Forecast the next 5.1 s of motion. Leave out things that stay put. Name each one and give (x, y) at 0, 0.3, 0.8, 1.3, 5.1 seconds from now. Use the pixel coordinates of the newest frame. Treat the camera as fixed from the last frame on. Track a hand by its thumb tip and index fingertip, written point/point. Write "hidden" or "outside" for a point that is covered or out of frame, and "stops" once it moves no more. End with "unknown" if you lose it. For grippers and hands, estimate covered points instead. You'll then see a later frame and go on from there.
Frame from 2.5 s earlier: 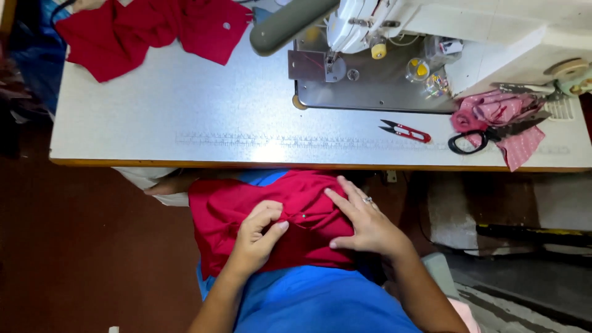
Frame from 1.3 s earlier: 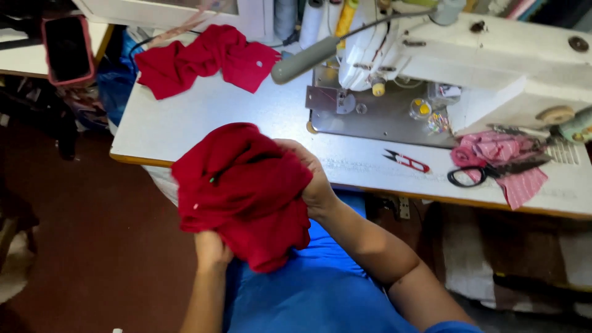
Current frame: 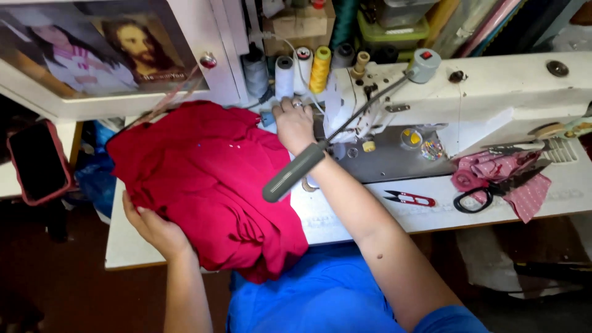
red garment with pins: (211, 185) (205, 180) (205, 176) (200, 178) (198, 178)
left hand: (138, 205)/(127, 191) (143, 205)/(124, 185) (141, 192)/(126, 180) (144, 190)/(127, 181) unknown
right hand: (281, 119)/(273, 107) (287, 79)/(284, 58) (286, 34)/(261, 3) (266, 39)/(249, 9) (336, 155)/(335, 154)

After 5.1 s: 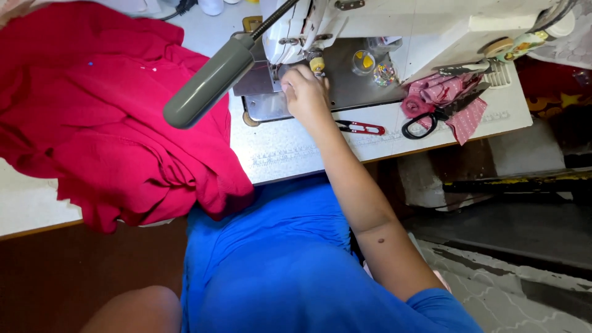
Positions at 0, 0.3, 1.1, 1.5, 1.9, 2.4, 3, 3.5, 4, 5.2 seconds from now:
red garment with pins: (106, 120) (106, 120) (106, 120) (106, 120) (114, 136) (116, 131) (113, 134) (115, 140) hidden (100, 140)
gray gooseneck lamp: (209, 83) (209, 83) (209, 83) (209, 83) (209, 83) (205, 102) (188, 50) stops
right hand: (285, 87)/(284, 86) (288, 86)/(280, 83) (287, 89)/(283, 82) (282, 104)/(279, 96) (233, 104)/(228, 95) (212, 172)/(183, 143) (209, 137)/(194, 115) (191, 158)/(177, 124) (203, 250)/(186, 246) (252, 123)/(254, 115)

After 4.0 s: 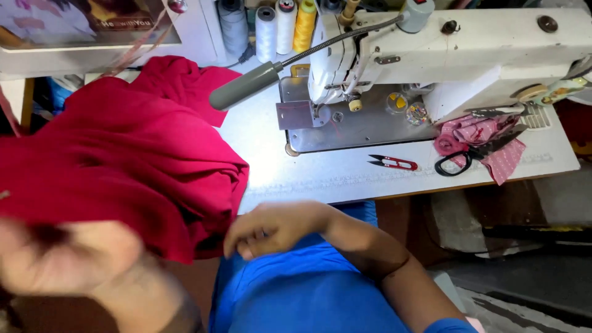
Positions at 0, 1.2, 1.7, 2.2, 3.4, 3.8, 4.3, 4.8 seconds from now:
red garment with pins: hidden (168, 153) (169, 155) (177, 153) (163, 148) (202, 159) (211, 152) (223, 152)
right hand: (242, 250)/(227, 247) (290, 146)/(291, 140) (269, 139)/(267, 128) (312, 134)/(311, 132) (249, 212)/(241, 179) (314, 208)/(317, 182) (305, 146)/(310, 123) (331, 141)/(321, 132)

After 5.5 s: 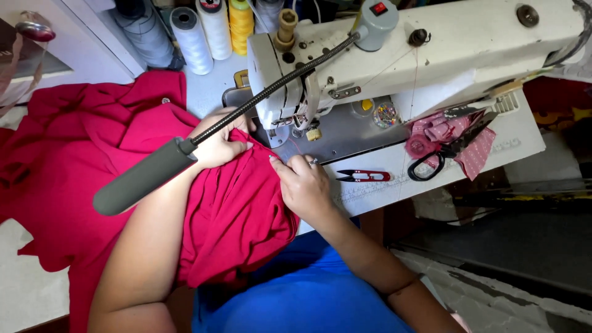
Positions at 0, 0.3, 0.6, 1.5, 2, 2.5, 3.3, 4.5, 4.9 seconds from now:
red garment with pins: (157, 194) (158, 195) (156, 200) (163, 184) (162, 183) (162, 185) (157, 192) stops
left hand: (254, 145)/(250, 135) (249, 135)/(252, 120) (247, 145)/(245, 138) (258, 119)/(252, 113) (260, 128)/(256, 120) (259, 120)/(251, 110) (270, 167)/(264, 140) (261, 166)/(268, 146) (257, 166)/(269, 148)
right hand: (285, 173)/(274, 164) (285, 172)/(275, 164) (286, 171)/(276, 163) (287, 165)/(281, 148) (287, 170)/(284, 153) (285, 171)/(283, 155) (282, 167)/(280, 162) stops

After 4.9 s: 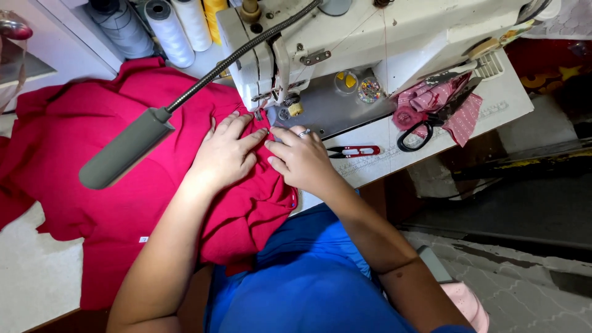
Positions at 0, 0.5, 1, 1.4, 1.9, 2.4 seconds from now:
right hand: (271, 158)/(268, 144) outside outside (559, 9)/outside (547, 27)/(553, 25) (463, 131)/(472, 100)

